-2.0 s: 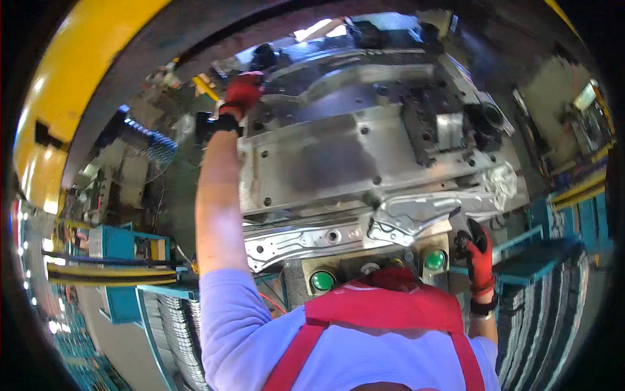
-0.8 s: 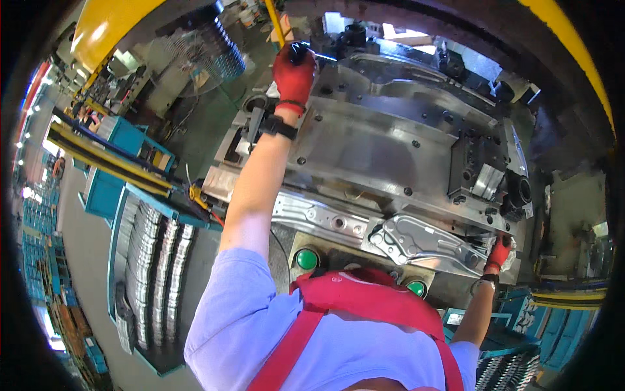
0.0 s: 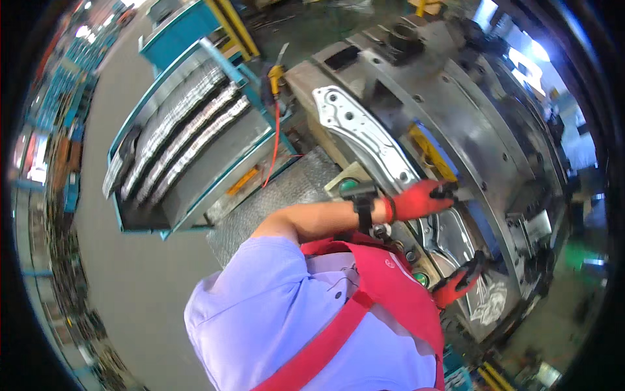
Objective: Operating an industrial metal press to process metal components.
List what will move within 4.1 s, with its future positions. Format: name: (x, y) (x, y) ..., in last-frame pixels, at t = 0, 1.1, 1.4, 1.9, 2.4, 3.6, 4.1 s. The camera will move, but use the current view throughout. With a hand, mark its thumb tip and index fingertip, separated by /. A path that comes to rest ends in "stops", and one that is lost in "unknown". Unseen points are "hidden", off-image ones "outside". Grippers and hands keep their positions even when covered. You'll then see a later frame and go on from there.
stack of stamped metal brackets: (371, 140) (371, 140) (376, 146) (365, 150) (351, 161) (188, 209) (137, 199)
left hand: (447, 201)/(450, 183) (332, 136)/(314, 127) (333, 92)/(332, 87) (321, 115)/(324, 115) (300, 151)/(298, 132) (209, 270)/(175, 248) (161, 233)/(138, 227)
right hand: (464, 269)/(476, 261) (430, 248)/(432, 242) (393, 220)/(394, 208) (380, 155)/(364, 151) (377, 177)/(369, 169) (223, 189)/(218, 174) (158, 180)/(155, 176)

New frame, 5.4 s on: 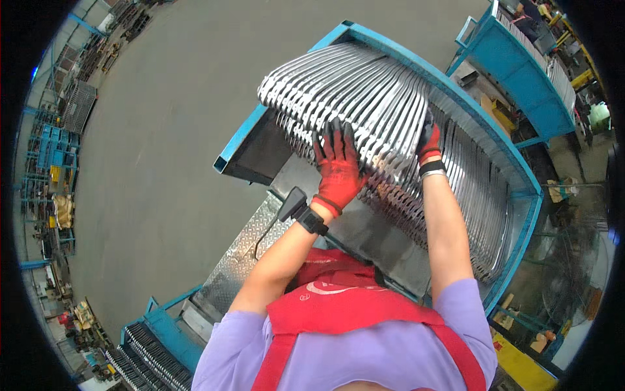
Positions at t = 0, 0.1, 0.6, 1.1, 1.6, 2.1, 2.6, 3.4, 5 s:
left hand: (369, 174)/(341, 131) (365, 177)/(338, 135) (287, 229)/(281, 220) (279, 210)/(274, 210) (317, 256)/(316, 248) (305, 287)/(311, 281) (346, 352)/(345, 346) (333, 357)/(331, 352) (345, 353)/(342, 348)
right hand: (431, 111)/(416, 110) (431, 112)/(416, 109) (456, 230)/(453, 216) (323, 319)/(320, 313) (238, 312)/(239, 308) (246, 341)/(249, 337) outside outside outside

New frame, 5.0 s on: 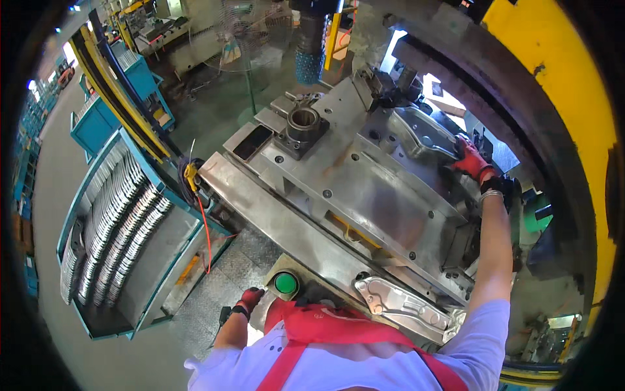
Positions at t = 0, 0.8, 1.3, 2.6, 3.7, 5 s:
curved sheet metal bracket: (439, 139) (452, 158) (452, 158) (452, 158) (456, 176) (299, 259)
left hand: (263, 293)/(262, 295) (258, 281)/(258, 269) (276, 276)/(267, 264) (331, 259)/(323, 246) (428, 195)/(447, 142) (333, 295)/(356, 279)
right hand: (451, 168)/(458, 134) (410, 241)/(428, 205) (370, 335)/(382, 331) (370, 333)/(381, 329) (402, 340)/(411, 332) (393, 333)/(378, 324)

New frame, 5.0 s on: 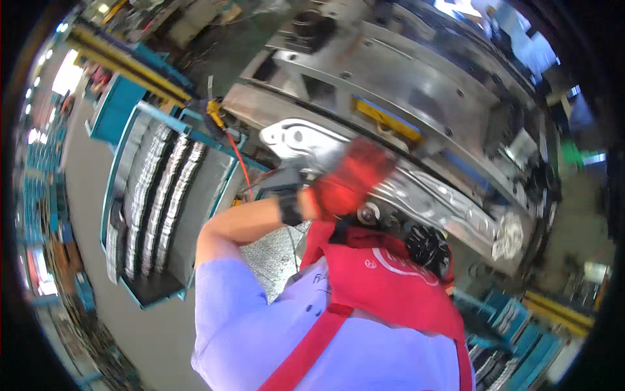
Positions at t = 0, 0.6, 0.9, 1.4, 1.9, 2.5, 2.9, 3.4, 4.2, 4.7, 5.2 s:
curved sheet metal bracket: (444, 203) (444, 205) (444, 206) (464, 159) (460, 28) (455, 34) (468, 43) (468, 43) (468, 43) (468, 43) (472, 48)
left hand: (372, 189)/(393, 165) (319, 156)/(334, 126) (319, 158)/(335, 128) (330, 160)/(332, 123) (321, 158)/(312, 132) (312, 163)/(304, 140) (303, 178)/(291, 170) (334, 193)/(315, 182) (319, 197)/(308, 185) (381, 125)/(375, 105) (469, 59)/(466, 30)
right hand: (441, 237)/(424, 226) (443, 225)/(460, 194) (442, 226)/(456, 192) (464, 201)/(497, 149) (474, 62)/(484, 25) (468, 62)/(473, 31) (450, 99)/(461, 64) (431, 207)/(440, 198) (418, 248)/(436, 241) stops

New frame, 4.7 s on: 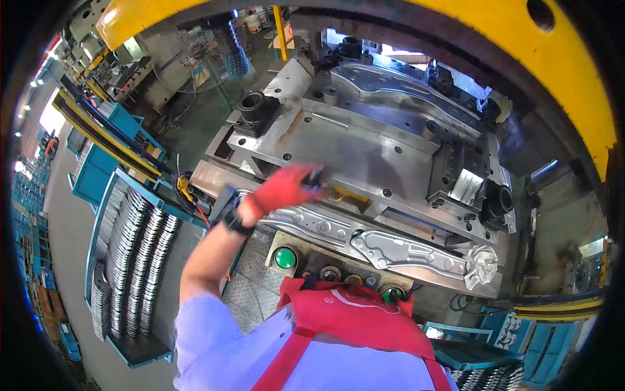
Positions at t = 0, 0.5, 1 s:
left hand: (324, 197)/(320, 177) (410, 109)/(406, 78) (411, 104)/(404, 81)
right hand: (391, 296)/(405, 284) (389, 297)/(406, 288) (394, 304)/(402, 299)

